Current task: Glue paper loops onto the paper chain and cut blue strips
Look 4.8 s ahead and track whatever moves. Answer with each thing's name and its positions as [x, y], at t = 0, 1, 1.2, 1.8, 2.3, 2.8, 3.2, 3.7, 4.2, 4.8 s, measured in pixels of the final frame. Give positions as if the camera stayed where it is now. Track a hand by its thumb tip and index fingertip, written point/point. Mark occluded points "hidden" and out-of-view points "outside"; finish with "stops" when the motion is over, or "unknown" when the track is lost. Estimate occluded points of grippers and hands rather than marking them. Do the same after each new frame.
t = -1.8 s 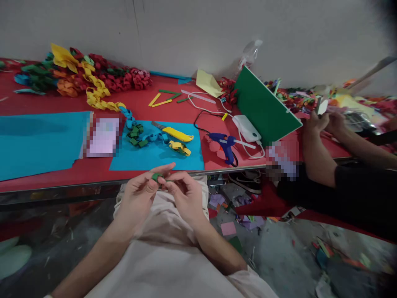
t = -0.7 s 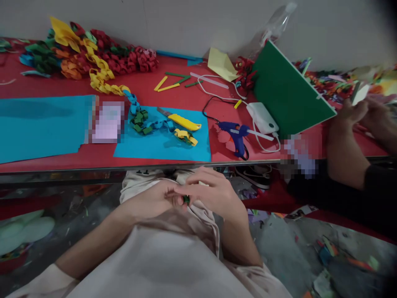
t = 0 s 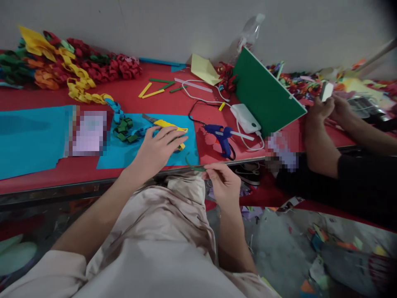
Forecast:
green paper strip: [195, 167] [189, 145] [185, 144] [163, 137] [158, 144] [141, 146] [139, 149] stops
multicolored paper chain: [124, 129] [122, 127] [120, 126] [112, 127] [115, 127] [112, 124] [110, 127] stops
blue hot glue gun: [221, 137] [221, 137] [221, 137] [221, 137] [221, 137] [217, 136] [200, 162] [197, 161] [198, 162] [201, 163]
left hand: [176, 147]/[188, 141] [176, 137]/[179, 126] [174, 136]/[181, 130] [165, 142]/[162, 133] [157, 145]/[155, 137] [141, 148]/[136, 139] [143, 152]/[135, 141] [144, 153]/[137, 143] stops
right hand: [208, 168]/[204, 168] [201, 156]/[194, 151] [196, 151]/[191, 146] [174, 148]/[163, 140] [203, 153]/[204, 155] [210, 145]/[208, 145] [193, 173]/[190, 169] [190, 172]/[188, 169] [190, 173]/[188, 170] [192, 174]/[190, 171]

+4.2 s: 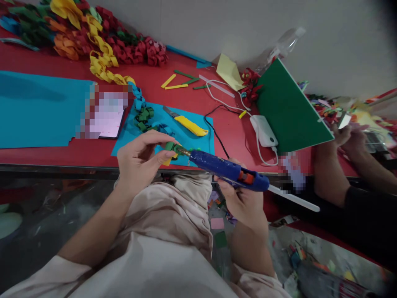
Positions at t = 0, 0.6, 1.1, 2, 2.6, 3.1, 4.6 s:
green paper strip: [174, 148] [174, 149] [172, 145] [173, 150] [174, 151] [178, 152] [184, 161]
blue hot glue gun: [229, 171] [233, 173] [250, 166] [243, 146] stops
left hand: [178, 152]/[177, 141] [179, 152]/[176, 142] [173, 146]/[170, 135] [170, 150]/[166, 141] [164, 152]/[178, 143] [170, 155]/[176, 146] [180, 162]/[189, 157]
right hand: [218, 180]/[214, 176] [220, 182]/[216, 178] [232, 173]/[231, 164] [180, 160]/[188, 145] [176, 154]/[177, 151] [180, 154]/[176, 149] [177, 169]/[182, 170]

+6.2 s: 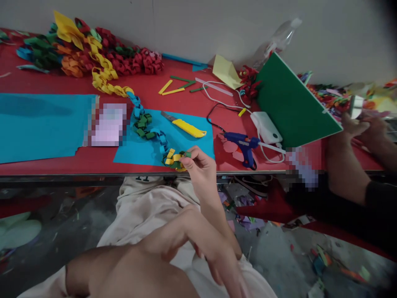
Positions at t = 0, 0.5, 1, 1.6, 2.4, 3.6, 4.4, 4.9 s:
green paper strip: [187, 156] [186, 156] [187, 155] [179, 152] [146, 129] hidden [189, 140] [189, 140]
multicolored paper chain: [143, 124] [143, 124] [143, 124] [141, 122] [127, 112] [143, 123] stops
yellow paper strip: [173, 91] [173, 91] [173, 91] [173, 91] [173, 91] [199, 149] [183, 170] [179, 167]
right hand: [180, 156]/[191, 166] [180, 157]/[189, 167] [181, 157]/[189, 167] [168, 156]/[183, 164] [162, 111]/[169, 123] [204, 157]/[200, 156] [186, 152]/[183, 148] [193, 171]/[186, 168]

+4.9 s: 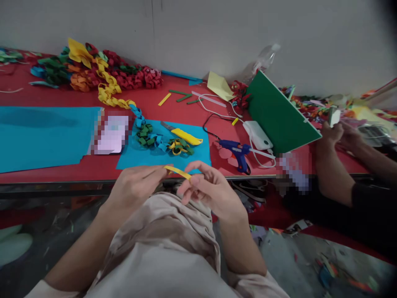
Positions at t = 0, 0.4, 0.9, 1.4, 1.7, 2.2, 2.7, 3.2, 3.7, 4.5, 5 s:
green paper strip: [187, 148] [187, 148] [187, 148] [187, 148] [187, 148] [192, 151] [190, 151] [180, 159] [185, 161] [178, 166] [173, 162]
yellow paper strip: [178, 171] [174, 173] [172, 174] [188, 214] [191, 193] [214, 155] [201, 154] [192, 162] [188, 154] [179, 159] [172, 157]
left hand: [164, 179]/[173, 175] [177, 167]/[180, 165] [172, 177]/[179, 182] [193, 213]/[186, 226] [191, 190]/[190, 202] [190, 157]/[194, 147] [187, 155]/[192, 146] [187, 158]/[185, 157] [185, 155]/[186, 151] [180, 158]/[180, 151] [169, 154]/[169, 148]
right hand: [191, 174]/[185, 172] [176, 183]/[176, 188] [180, 180]/[177, 181] [189, 195]/[183, 200] [190, 197]/[187, 190] [219, 155]/[215, 155] [202, 153]/[198, 157] [199, 150]/[192, 155] [194, 159]/[193, 152] [241, 167]/[239, 164] [233, 155]/[233, 153]

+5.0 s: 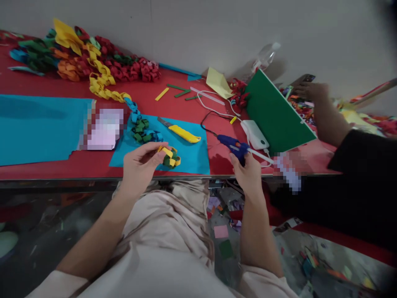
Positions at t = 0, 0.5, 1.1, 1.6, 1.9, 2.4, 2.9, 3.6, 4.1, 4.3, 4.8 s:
green paper strip: [170, 161] [169, 164] [168, 164] [164, 160] [161, 159] [160, 159] stops
blue hot glue gun: [235, 147] [214, 173] [214, 173] [229, 172] [212, 178] [206, 177] [207, 177] [212, 177] [241, 147] [235, 147] [232, 149]
yellow paper strip: [169, 155] [171, 158] [167, 157] [158, 151] [155, 150] [156, 151] [158, 151] [159, 152] [155, 149] stops
left hand: [166, 152]/[166, 145] [168, 157]/[168, 149] [168, 157]/[167, 150] [156, 145]/[156, 144] [153, 142]/[152, 142] [153, 143]/[153, 142] [155, 145]/[154, 143] [155, 143]/[154, 143] [150, 139]/[150, 139] stops
right hand: [231, 154]/[231, 152] [208, 183]/[204, 176] [207, 183]/[203, 174] [215, 182]/[210, 178] [203, 186]/[200, 175] [197, 185]/[195, 177] [197, 185]/[195, 178] [201, 186]/[199, 174] [235, 155]/[235, 150] [231, 155]/[235, 149] [169, 165]/[171, 161]

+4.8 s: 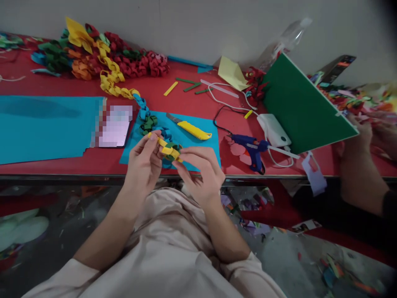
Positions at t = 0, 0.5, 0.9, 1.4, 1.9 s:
yellow paper strip: [164, 145] [164, 144] [167, 149] [173, 151] [174, 150]
left hand: [158, 134]/[158, 133] [162, 142]/[164, 133] [163, 148]/[164, 138] [159, 151]/[175, 143] [164, 154]/[177, 143]
right hand: [177, 164]/[180, 161] [175, 156]/[169, 153] [180, 156]/[174, 154] [180, 156]/[176, 157] [180, 156]/[177, 157]

